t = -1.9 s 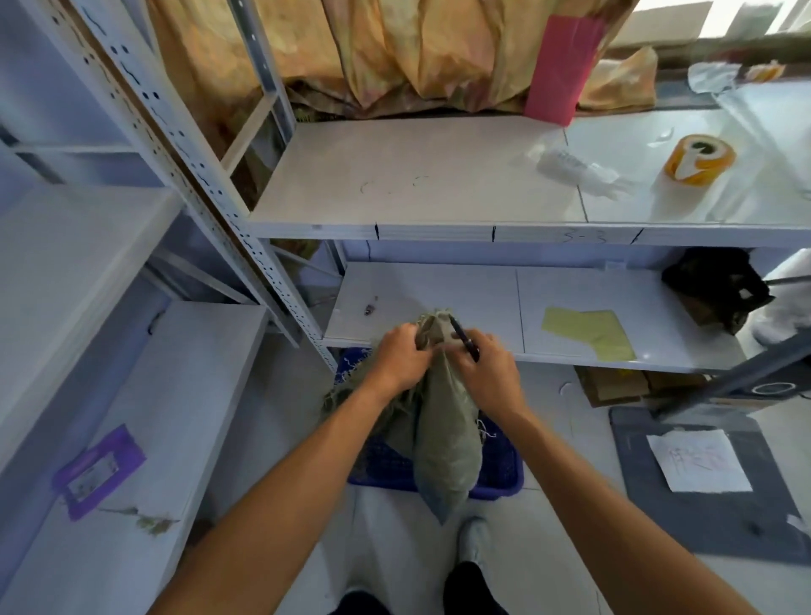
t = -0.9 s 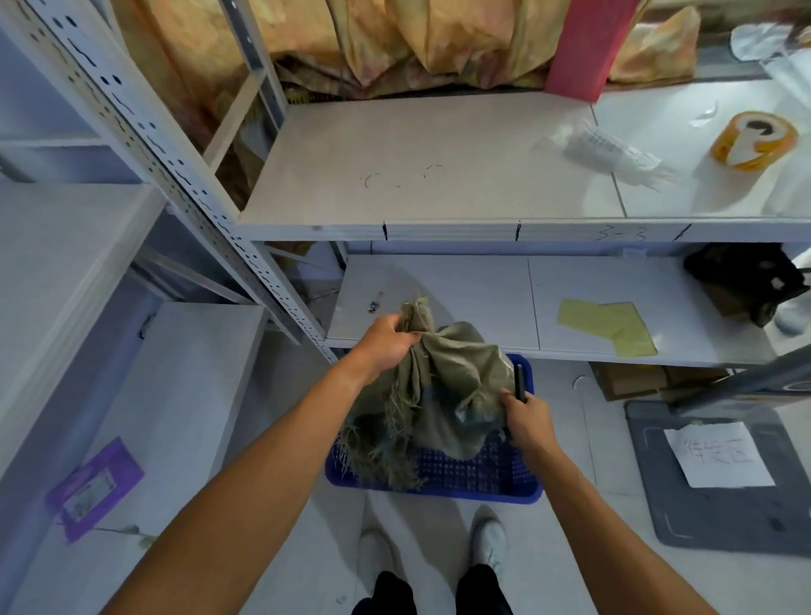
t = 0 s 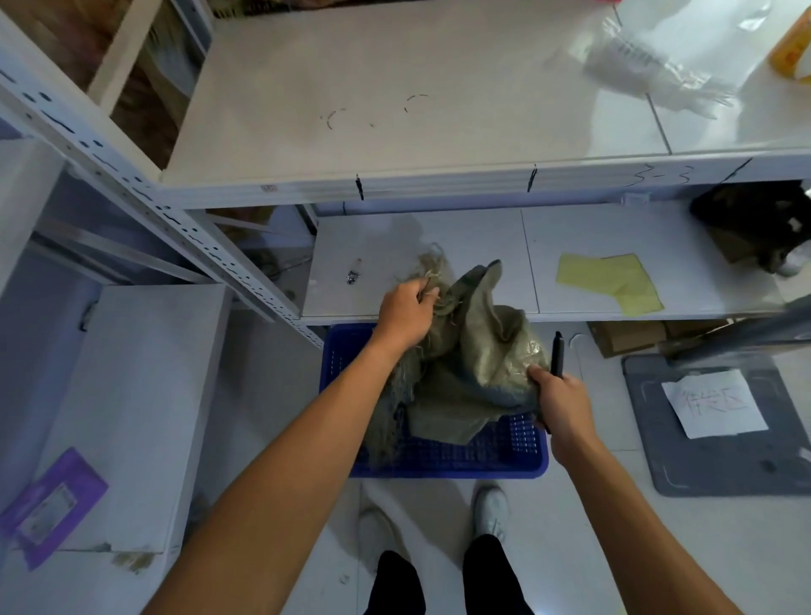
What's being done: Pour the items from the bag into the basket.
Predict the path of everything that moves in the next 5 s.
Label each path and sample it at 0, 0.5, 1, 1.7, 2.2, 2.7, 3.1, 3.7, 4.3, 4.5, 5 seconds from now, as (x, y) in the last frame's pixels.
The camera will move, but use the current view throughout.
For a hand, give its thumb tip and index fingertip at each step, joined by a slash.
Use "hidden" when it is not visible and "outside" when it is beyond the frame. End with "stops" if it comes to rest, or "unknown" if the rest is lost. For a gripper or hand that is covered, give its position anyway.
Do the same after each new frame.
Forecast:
green woven sack: (463, 355) (447, 393) (476, 397) (442, 398) (442, 391) (449, 369) (421, 357) (431, 344) (465, 374) (428, 329) (406, 332)
black marker pen: (556, 359) (521, 357) (495, 340) (488, 401) (506, 359) (503, 313) (496, 311) (475, 280) (450, 270) (481, 322) (493, 294)
left hand: (434, 288)/(433, 288) (432, 337)/(429, 321) (463, 380)/(481, 356) (435, 329)/(457, 325) (394, 312)/(412, 314) (352, 302)/(361, 304) (303, 266)/(321, 266) (306, 233)/(321, 231) (430, 332)/(431, 316) (400, 285)/(406, 285) (351, 276)/(335, 270)
right hand: (532, 367)/(527, 375) (505, 362)/(498, 369) (480, 349)/(472, 367) (473, 408)/(491, 397) (513, 380)/(496, 372) (507, 332)/(499, 339) (503, 319)/(503, 322) (488, 284)/(486, 284) (417, 281)/(434, 294) (424, 368)/(456, 301) (492, 309)/(487, 308)

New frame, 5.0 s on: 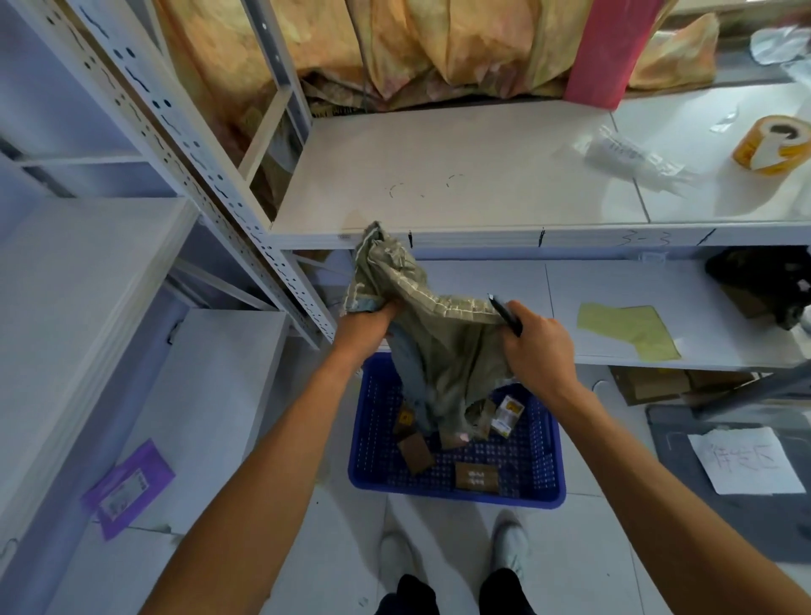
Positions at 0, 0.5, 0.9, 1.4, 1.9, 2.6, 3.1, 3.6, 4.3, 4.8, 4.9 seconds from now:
green woven sack: (441, 340) (435, 360) (436, 376) (432, 381) (440, 387) (455, 364) (444, 379) (444, 374) (434, 344) (430, 336) (430, 330)
black marker pen: (506, 316) (504, 318) (501, 319) (498, 317) (521, 323) (579, 294) (636, 258) (543, 218) (485, 232) (516, 198) (529, 179)
left hand: (406, 297)/(393, 294) (393, 325)/(383, 321) (399, 328)/(390, 323) (391, 340)/(377, 328) (387, 347)/(378, 337) (352, 307)/(361, 323) (310, 278)/(317, 275) (384, 264)/(398, 262) (406, 265)/(419, 254) (418, 205)/(357, 163) (419, 238)/(377, 211)
right hand: (504, 326)/(501, 326) (510, 328)/(506, 329) (513, 329)/(507, 325) (500, 329)/(497, 331) (520, 331)/(514, 332) (571, 307)/(568, 288) (611, 263)/(607, 281) (518, 233)/(530, 257) (434, 252)/(482, 193) (451, 214)/(456, 210) (459, 194)/(463, 193)

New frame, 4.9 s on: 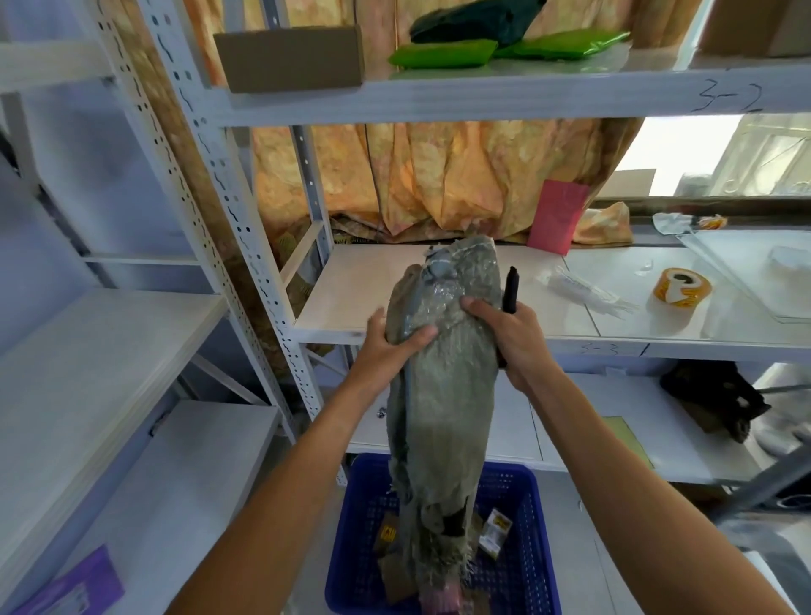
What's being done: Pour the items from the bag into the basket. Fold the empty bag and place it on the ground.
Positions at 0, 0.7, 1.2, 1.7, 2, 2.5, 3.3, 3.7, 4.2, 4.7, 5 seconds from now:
green woven sack: (441, 399) (428, 469) (450, 450) (445, 468) (431, 432) (428, 376) (455, 428) (478, 449) (593, 534) (647, 510) (661, 510)
black marker pen: (509, 295) (502, 350) (500, 353) (526, 341) (504, 365) (476, 382) (495, 430) (558, 463) (760, 562) (802, 539) (768, 510)
left hand: (437, 328)/(401, 312) (428, 335)/(427, 349) (457, 406)/(439, 380) (460, 411)/(455, 390) (409, 354)/(393, 354) (411, 359)/(423, 381) (429, 435)/(451, 447) (449, 481)/(483, 504) unknown
right hand: (464, 302)/(465, 302) (472, 366)/(486, 329) (477, 374)/(496, 383) (499, 337)/(506, 352) (483, 373)/(484, 389) (444, 365)/(458, 373) (466, 415)/(467, 421) (527, 453)/(523, 458) (730, 558)/(725, 552) (757, 534)/(753, 535) (737, 496)/(732, 515)

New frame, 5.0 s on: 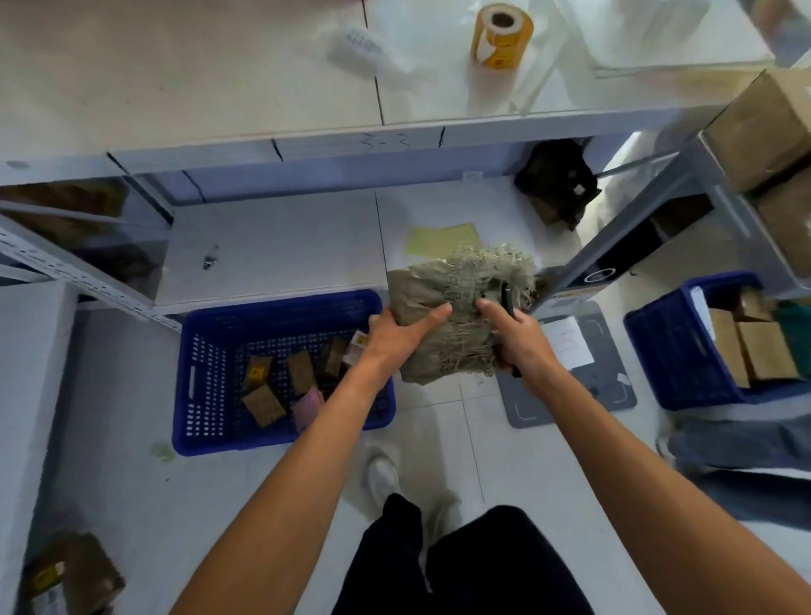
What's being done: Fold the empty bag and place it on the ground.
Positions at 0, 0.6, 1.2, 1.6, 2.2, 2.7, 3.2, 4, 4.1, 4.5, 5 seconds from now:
green woven sack: (456, 314) (454, 345) (431, 362) (429, 359) (428, 361) (428, 361) (428, 361) (428, 361) (428, 361) (428, 361) hidden
black marker pen: (508, 308) (479, 340) (446, 349) (454, 344) (464, 328) (420, 333) (280, 383) (224, 305) (239, 304) (264, 292) (289, 279)
left hand: (455, 306)/(430, 306) (446, 354)/(433, 345) (433, 368)/(427, 375) (435, 372)/(427, 386) (444, 351)/(447, 360) (372, 358)/(385, 368) (227, 411)/(247, 418) (225, 306)/(237, 314) (229, 300)/(240, 307) (259, 291)/(263, 294) (280, 279)/(287, 283)
right hand: (480, 301)/(479, 319) (464, 341)/(470, 340) (440, 353)/(445, 348) (447, 346)/(455, 342) (473, 332)/(472, 341) (432, 336)/(432, 357) (306, 392)/(289, 380) (242, 314)/(240, 307) (243, 307)/(247, 302) (274, 292)/(276, 290) (299, 281)/(300, 276)

